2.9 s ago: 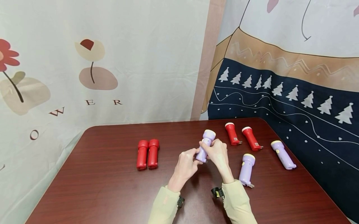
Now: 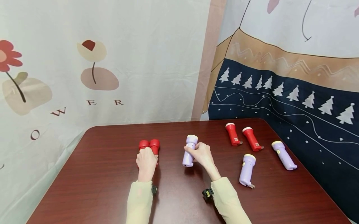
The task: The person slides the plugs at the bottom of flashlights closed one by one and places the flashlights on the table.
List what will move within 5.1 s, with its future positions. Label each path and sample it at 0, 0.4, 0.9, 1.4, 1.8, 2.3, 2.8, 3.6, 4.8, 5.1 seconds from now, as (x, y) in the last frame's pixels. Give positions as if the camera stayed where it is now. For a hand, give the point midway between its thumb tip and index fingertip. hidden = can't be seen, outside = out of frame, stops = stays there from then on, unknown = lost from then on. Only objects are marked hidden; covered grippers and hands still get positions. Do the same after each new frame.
purple flashlight: (190, 151) (171, 151) (165, 152) stops
right hand: (184, 150) (164, 152) (157, 153) (159, 152) (166, 151) (191, 142) (219, 139) (242, 151) (244, 163) (242, 163)

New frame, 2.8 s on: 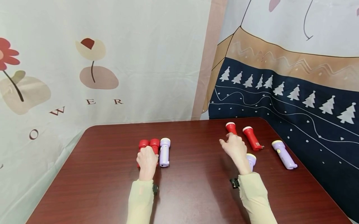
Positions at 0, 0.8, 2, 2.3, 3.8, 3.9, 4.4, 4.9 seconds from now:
purple flashlight: (251, 163) (251, 163) (245, 169) (245, 168) (229, 154) (228, 154) (219, 148) (214, 147)
left hand: (148, 154) (148, 155) (148, 155) (148, 155) (164, 151) (166, 151) (180, 151) (202, 157)
right hand: (219, 139) (242, 150) (244, 163) (243, 162) (225, 149) (223, 149) (214, 144) (209, 143)

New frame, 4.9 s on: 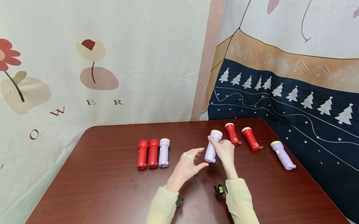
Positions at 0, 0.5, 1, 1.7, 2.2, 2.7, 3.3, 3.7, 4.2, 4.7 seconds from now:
right hand: (208, 143) (205, 144) (203, 145) stops

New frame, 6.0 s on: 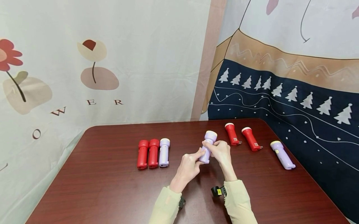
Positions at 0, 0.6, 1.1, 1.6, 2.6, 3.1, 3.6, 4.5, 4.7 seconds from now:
purple flashlight: (208, 147) (207, 148) (207, 149) (205, 150) (178, 152) stops
left hand: (198, 156) (200, 157) (196, 156) (162, 150) (159, 154) stops
right hand: (202, 146) (202, 147) (202, 147) (200, 148) (173, 151) (170, 151) (170, 152) (190, 137) (206, 130)

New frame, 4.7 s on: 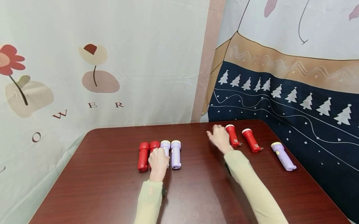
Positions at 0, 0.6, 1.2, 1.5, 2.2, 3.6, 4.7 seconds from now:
red flashlight with white rim: (232, 136) (232, 136) (231, 133) (231, 133) (227, 135) (210, 139) (202, 143)
left hand: (160, 156) (160, 157) (160, 156) (160, 156) (160, 157) (172, 150) (197, 157)
right hand: (206, 132) (227, 134) (228, 139) (228, 138) (223, 136) (206, 140) (197, 145)

